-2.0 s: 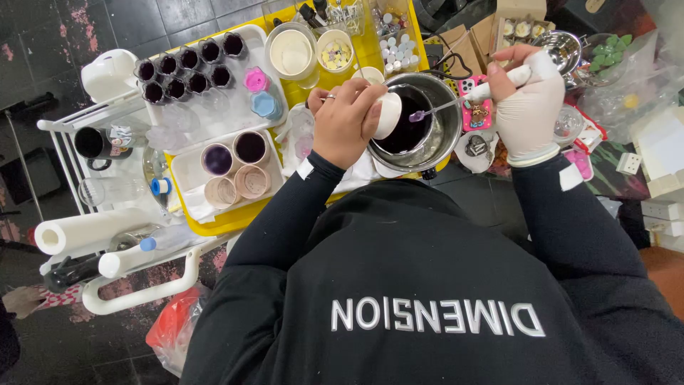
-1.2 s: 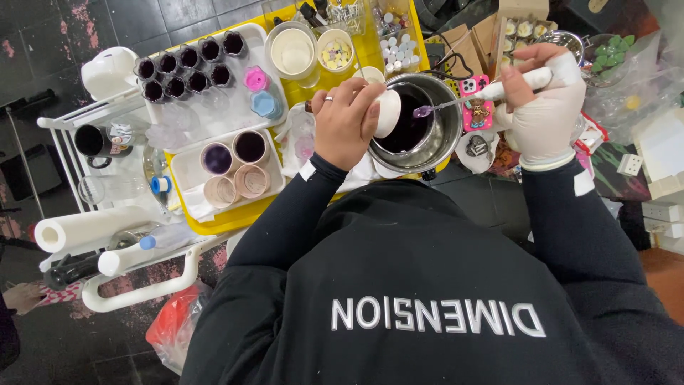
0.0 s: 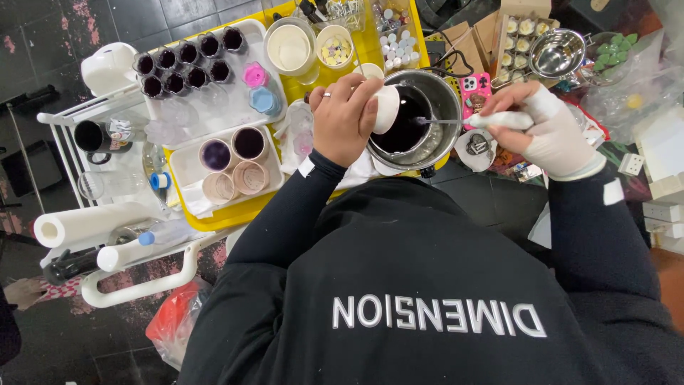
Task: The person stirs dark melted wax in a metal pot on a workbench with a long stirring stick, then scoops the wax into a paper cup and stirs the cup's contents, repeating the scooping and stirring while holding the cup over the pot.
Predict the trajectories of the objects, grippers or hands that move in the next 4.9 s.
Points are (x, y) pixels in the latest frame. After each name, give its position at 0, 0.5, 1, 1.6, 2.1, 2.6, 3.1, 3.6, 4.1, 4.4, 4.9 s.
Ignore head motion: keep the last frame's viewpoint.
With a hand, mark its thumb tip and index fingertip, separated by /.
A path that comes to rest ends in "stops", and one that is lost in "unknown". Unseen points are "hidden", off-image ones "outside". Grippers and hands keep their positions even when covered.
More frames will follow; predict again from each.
long metal stirring stick with white handle: (471, 122) (462, 134) (456, 145) (466, 130) (455, 131) (466, 112) (473, 118) (473, 116) (469, 121) (473, 119) (476, 105)
right hand: (492, 134)/(501, 111) (479, 152)/(479, 145) (473, 165)/(468, 159) (487, 133)/(500, 112) (474, 133)/(489, 113) (492, 100)/(510, 96) (504, 95)/(514, 93) (503, 109)/(520, 95) (501, 118)/(515, 100) (503, 116)/(515, 99) (522, 87)/(527, 86)

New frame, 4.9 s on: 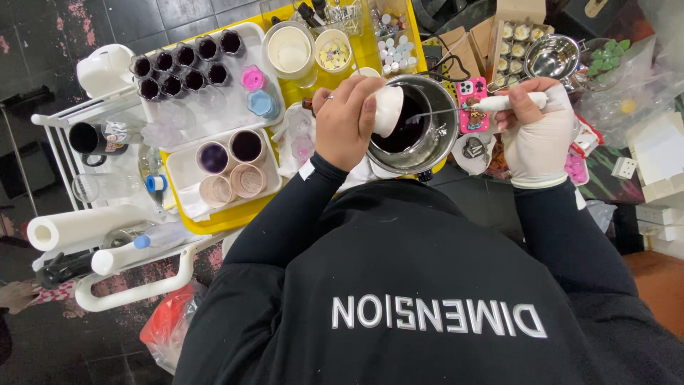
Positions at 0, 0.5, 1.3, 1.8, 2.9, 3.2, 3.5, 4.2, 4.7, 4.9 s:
white paper cup with purple wax residue: (386, 109) (380, 99) (395, 104) (393, 99) (368, 98) (381, 96) (394, 101) (390, 88) (390, 107) (387, 124)
long metal stirring stick with white handle: (474, 106) (471, 111) (446, 113) (431, 128) (475, 108) (470, 101) (468, 92) (469, 101) (496, 108) (456, 149)
left hand: (372, 99)/(381, 83) (357, 74)/(378, 72) (384, 80)/(395, 76) (379, 78)/(390, 70) (336, 83)/(366, 83) (373, 89)/(376, 70) (384, 92)/(392, 70) (380, 81)/(384, 59) (358, 81)/(388, 74) (360, 96)/(394, 93)
right hand: (519, 89)/(525, 87) (520, 116)/(522, 113) (448, 119)/(462, 115) (434, 133)/(449, 128) (505, 95)/(512, 89) (496, 84)/(506, 80) (501, 69)/(504, 71) (514, 79)/(512, 79) (554, 110)/(573, 95) (463, 177)/(494, 171)

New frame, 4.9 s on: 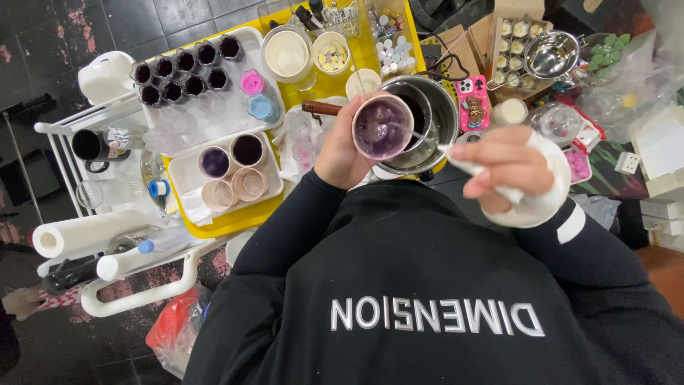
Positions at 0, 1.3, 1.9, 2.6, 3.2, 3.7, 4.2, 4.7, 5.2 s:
white paper cup with purple wax residue: (382, 126) (385, 146) (389, 145) (388, 150) (387, 152) (380, 146) (387, 140) (393, 124) (402, 115)
long metal stirring stick with white handle: (449, 151) (401, 185) (415, 194) (410, 196) (404, 183) (421, 155) (442, 144) (452, 120) (450, 106)
left hand: (355, 98)/(388, 96) (360, 103)/(392, 119) (367, 99)/(396, 117) (376, 102)/(398, 131) (377, 102)/(399, 134) (361, 99)/(389, 121) (363, 94)/(390, 116) (375, 89)/(394, 104) (395, 90)/(407, 89)
right hand: (456, 178)/(486, 172) (425, 228)/(425, 222) (463, 242)/(450, 234) (461, 245)/(445, 236) (453, 226)/(442, 220) (455, 182)/(451, 184) (449, 174)/(476, 165) (481, 110)/(494, 110) (482, 84)/(484, 85)

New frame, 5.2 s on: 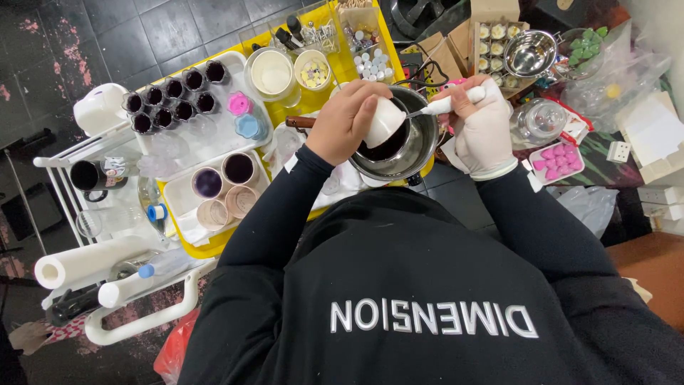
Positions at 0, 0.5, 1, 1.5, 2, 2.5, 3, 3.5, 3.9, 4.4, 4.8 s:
white paper cup with purple wax residue: (383, 121) (380, 112) (348, 129) (342, 144) (338, 147) stops
long metal stirring stick with white handle: (430, 109) (424, 131) (422, 125) (418, 125) (417, 118) (409, 112) (408, 115) (422, 112) (422, 117) (422, 111) (421, 109)
left hand: (373, 97)/(386, 95) (371, 93)/(381, 82) (312, 119)/(337, 103) (299, 127)/(334, 120) (296, 132)/(329, 122) (296, 135)/(330, 126) (293, 133)/(330, 125) (293, 134)/(328, 126) (298, 137)/(328, 127) stops
right hand: (457, 85)/(461, 87) (436, 139)/(441, 141) (428, 131)/(432, 127) (429, 126)/(430, 120) (423, 107)/(431, 98) (410, 99)/(417, 89) (412, 105)/(416, 91) (442, 106)/(449, 89) (439, 109)/(446, 93) (438, 104)/(444, 89) (439, 101)/(445, 89)

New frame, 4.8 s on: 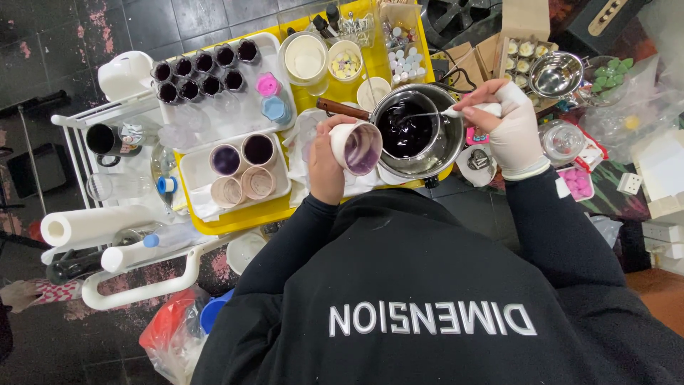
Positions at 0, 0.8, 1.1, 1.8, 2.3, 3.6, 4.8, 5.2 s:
white paper cup with purple wax residue: (357, 147) (360, 147) (359, 146) (361, 145) (366, 114) (386, 159) stops
long metal stirring stick with white handle: (448, 113) (448, 119) (451, 120) (461, 116) (481, 109) (441, 144) (450, 155) (442, 166)
left hand: (320, 128)/(350, 123) (325, 129)/(352, 122) (324, 129)/(352, 121) (326, 128)/(353, 120) (343, 103)/(355, 92) (371, 129)/(398, 155) (370, 134)/(388, 145) (367, 123)/(389, 140)
right hand: (467, 108)/(475, 96) (465, 111)/(474, 97) (469, 114)/(479, 98) (491, 106)/(501, 96) (528, 89)/(523, 92) (465, 162)/(471, 160) (464, 168)/(486, 161) (450, 185)/(469, 180)

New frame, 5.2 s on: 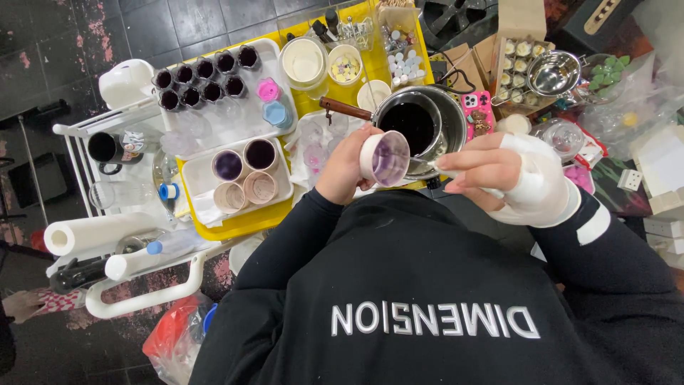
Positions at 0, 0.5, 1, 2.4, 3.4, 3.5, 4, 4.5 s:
white paper cup with purple wax residue: (385, 157) (379, 151) (380, 151) (377, 148) (381, 139) stops
long metal stirring stick with white handle: (437, 165) (446, 141) (450, 162) (450, 170) (455, 155) (453, 152) (447, 167) (455, 144)
left hand: (364, 125)/(385, 141) (350, 122)/(376, 134) (351, 124)/(376, 133) (340, 126)/(369, 121) (347, 130)/(363, 103) (344, 126)/(367, 106) (352, 119)/(376, 115) (349, 120)/(374, 113)
right hand: (446, 184)/(464, 178) (458, 154)/(475, 149) (466, 168)/(487, 161) (470, 175)/(497, 174) (475, 163)/(497, 165) (469, 164)/(492, 163) (464, 174)/(487, 172) (477, 152)/(502, 150)

